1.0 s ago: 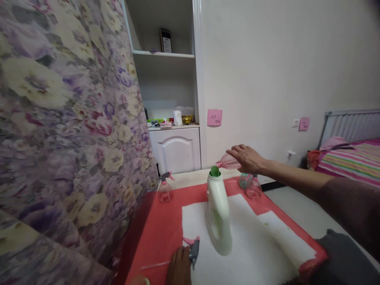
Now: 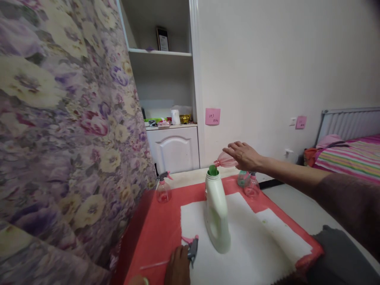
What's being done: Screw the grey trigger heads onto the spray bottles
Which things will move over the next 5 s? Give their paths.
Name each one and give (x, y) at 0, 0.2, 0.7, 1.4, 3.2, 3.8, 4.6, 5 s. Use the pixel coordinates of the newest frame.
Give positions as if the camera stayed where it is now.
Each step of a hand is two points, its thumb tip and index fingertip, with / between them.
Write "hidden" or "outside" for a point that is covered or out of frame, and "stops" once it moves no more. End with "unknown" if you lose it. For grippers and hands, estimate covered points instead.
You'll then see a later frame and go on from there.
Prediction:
clear pink spray bottle: (227, 160) (227, 160) (227, 159) (226, 158) (219, 157) (221, 159) (243, 170) (261, 224)
grey trigger head with pink nozzle: (192, 249) (192, 250) (192, 249) (192, 249) (193, 249) (193, 249) (194, 245) (195, 232)
left hand: (183, 262)/(189, 250) (182, 261)/(189, 250) (182, 260)/(189, 250) (183, 260)/(189, 249) (180, 261)/(188, 249) (179, 263)/(187, 248) (183, 259)/(192, 248) (190, 247)/(190, 235)
right hand: (238, 162)/(224, 151) (238, 161)/(223, 151) (238, 160)/(223, 151) (239, 157)/(222, 150) (226, 156)/(213, 154) (230, 156)/(216, 152) (246, 180)/(240, 160) (266, 233)/(256, 211)

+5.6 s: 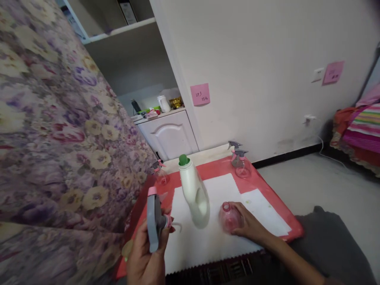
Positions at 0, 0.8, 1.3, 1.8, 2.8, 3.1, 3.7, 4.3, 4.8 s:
grey trigger head with pink nozzle: (156, 219) (210, 195) (221, 196) (227, 199) (224, 198) (224, 199) (223, 195) stops
left hand: (166, 226)/(163, 217) (218, 200)/(212, 191) (229, 203)/(225, 197) (226, 207)/(226, 198) (230, 206)/(228, 202) (230, 209)/(228, 201) (225, 204)/(222, 200) (229, 198)/(226, 198) (229, 197)/(225, 200)
right hand: (233, 233)/(228, 206) (234, 232)/(229, 202) (234, 230)/(228, 203) (233, 230)/(229, 202) (235, 228)/(231, 198) (230, 208)/(221, 200) (228, 204)/(227, 204) (229, 207)/(228, 204) (225, 204)/(227, 202)

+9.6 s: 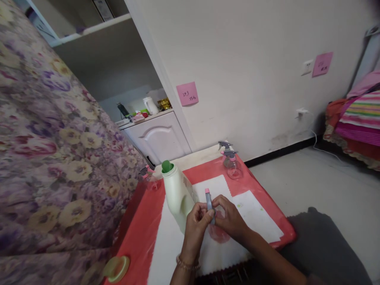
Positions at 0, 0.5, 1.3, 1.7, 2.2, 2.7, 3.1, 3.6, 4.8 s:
clear pink spray bottle: (220, 229) (219, 229) (221, 228) (221, 229) (221, 229) (220, 228) (221, 225) (219, 225) (217, 250)
grey trigger head with pink nozzle: (210, 204) (209, 204) (210, 204) (210, 204) (210, 204) (209, 203) (209, 204) (208, 205) (208, 220)
left hand: (214, 210)/(212, 211) (213, 210)/(212, 211) (214, 210)/(212, 211) (214, 209)/(212, 211) (215, 209)/(212, 211) (215, 208)/(212, 210) (204, 213)/(209, 210) (226, 235)/(213, 208) (228, 266)/(211, 228)
right hand: (212, 215)/(214, 212) (211, 219)/(214, 210) (211, 219)/(212, 210) (211, 219)/(211, 211) (212, 216)/(211, 213) (214, 217)/(211, 212) (222, 237)/(216, 209) (222, 239)/(216, 212) (226, 262)/(213, 224)

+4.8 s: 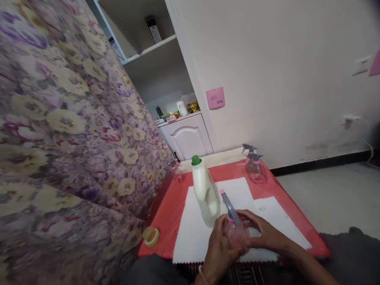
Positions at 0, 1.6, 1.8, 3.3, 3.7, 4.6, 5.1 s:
clear pink spray bottle: (237, 236) (191, 227) (192, 229) (185, 220) (184, 223) (184, 227) (179, 224)
grey trigger head with pink nozzle: (230, 209) (180, 209) (181, 209) (183, 200) (178, 204) (183, 208) (180, 205)
left hand: (247, 252)/(232, 216) (195, 230)/(183, 221) (194, 232)/(183, 221) (187, 224)/(183, 210) (184, 226)/(179, 212) (184, 229)/(180, 215) (177, 227)/(174, 214)
right hand: (246, 246)/(234, 214) (241, 240)/(235, 227) (242, 241)/(235, 227) (242, 243)/(234, 232) (240, 240)/(235, 229) (193, 243)/(193, 219) (190, 250)/(185, 226)

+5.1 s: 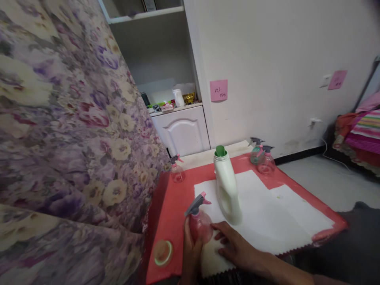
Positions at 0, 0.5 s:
right hand: (224, 255)/(212, 227) (228, 269)/(215, 249)

